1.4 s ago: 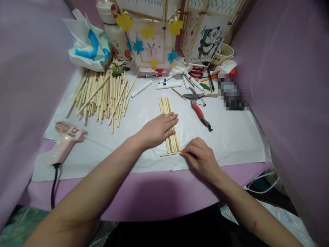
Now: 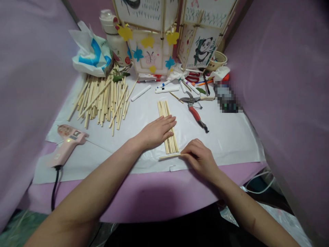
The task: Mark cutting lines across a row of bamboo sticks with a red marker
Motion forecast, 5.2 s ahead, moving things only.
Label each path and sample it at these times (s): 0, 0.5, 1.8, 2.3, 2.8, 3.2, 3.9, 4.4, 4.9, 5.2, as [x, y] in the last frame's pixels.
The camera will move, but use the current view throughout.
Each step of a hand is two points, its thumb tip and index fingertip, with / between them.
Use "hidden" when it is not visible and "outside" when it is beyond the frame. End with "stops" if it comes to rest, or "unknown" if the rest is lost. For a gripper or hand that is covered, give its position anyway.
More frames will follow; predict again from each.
single bamboo stick: [172, 156] [190, 133] [193, 134] stops
left hand: [174, 132]/[177, 123] [174, 133]/[177, 123] [171, 122]/[175, 113] [174, 114]/[175, 103] [178, 109]/[176, 97] unknown
right hand: [183, 151]/[183, 156] [198, 135]/[194, 136] [167, 184]/[163, 148] [166, 184]/[163, 149] [167, 181]/[162, 149] [167, 179]/[163, 147] [172, 125]/[168, 124] [172, 125]/[167, 124] [175, 126]/[171, 124] [193, 133]/[189, 128]

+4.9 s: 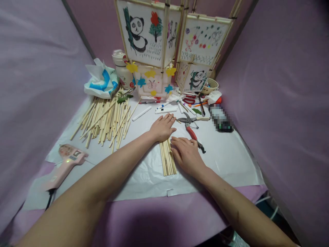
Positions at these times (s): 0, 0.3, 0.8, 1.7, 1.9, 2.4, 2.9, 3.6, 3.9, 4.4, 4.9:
single bamboo stick: [190, 156] [190, 156] [182, 164] [167, 179] [168, 179] [167, 177] [167, 177] [168, 178] [168, 178] [168, 177] [171, 187]
right hand: [174, 147]/[169, 145] [190, 155]/[186, 150] [174, 176]/[174, 149] [183, 176]/[178, 179] [182, 176]/[179, 180] [181, 173]/[182, 178] [182, 173]/[182, 179] [181, 173]/[182, 179] [181, 175]/[180, 180] [181, 173]/[181, 179] [184, 179]/[184, 185]

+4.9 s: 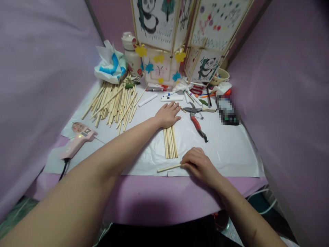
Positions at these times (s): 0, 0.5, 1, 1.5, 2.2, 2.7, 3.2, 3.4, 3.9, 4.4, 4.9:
single bamboo stick: [171, 167] [217, 127] [210, 133] stops
red marker pen: [156, 90] [156, 90] [156, 90] [156, 90] [149, 92] [193, 125] [194, 142] [187, 143] [191, 141] [185, 145] [189, 144]
right hand: [183, 162]/[184, 167] [223, 132]/[221, 133] [219, 131]/[217, 134] [201, 104]/[199, 107] [150, 89]/[151, 87] [188, 120]/[181, 117] [182, 136]/[188, 142] [174, 140]/[173, 140] [176, 140]/[181, 141] [173, 141]/[171, 140] [173, 142]/[178, 144]

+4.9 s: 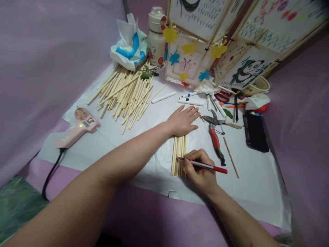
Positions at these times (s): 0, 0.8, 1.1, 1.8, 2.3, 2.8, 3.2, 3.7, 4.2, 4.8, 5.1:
red marker pen: [203, 165] [203, 164] [201, 166] [197, 166] stops

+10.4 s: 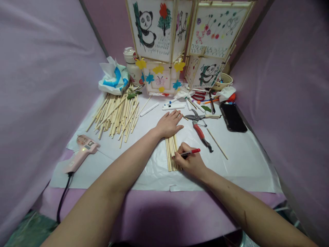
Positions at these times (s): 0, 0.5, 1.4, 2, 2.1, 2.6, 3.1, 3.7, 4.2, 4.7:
red marker pen: [186, 153] [190, 152] [188, 153] [188, 153] [188, 153] [189, 153] [189, 153] [193, 152] stops

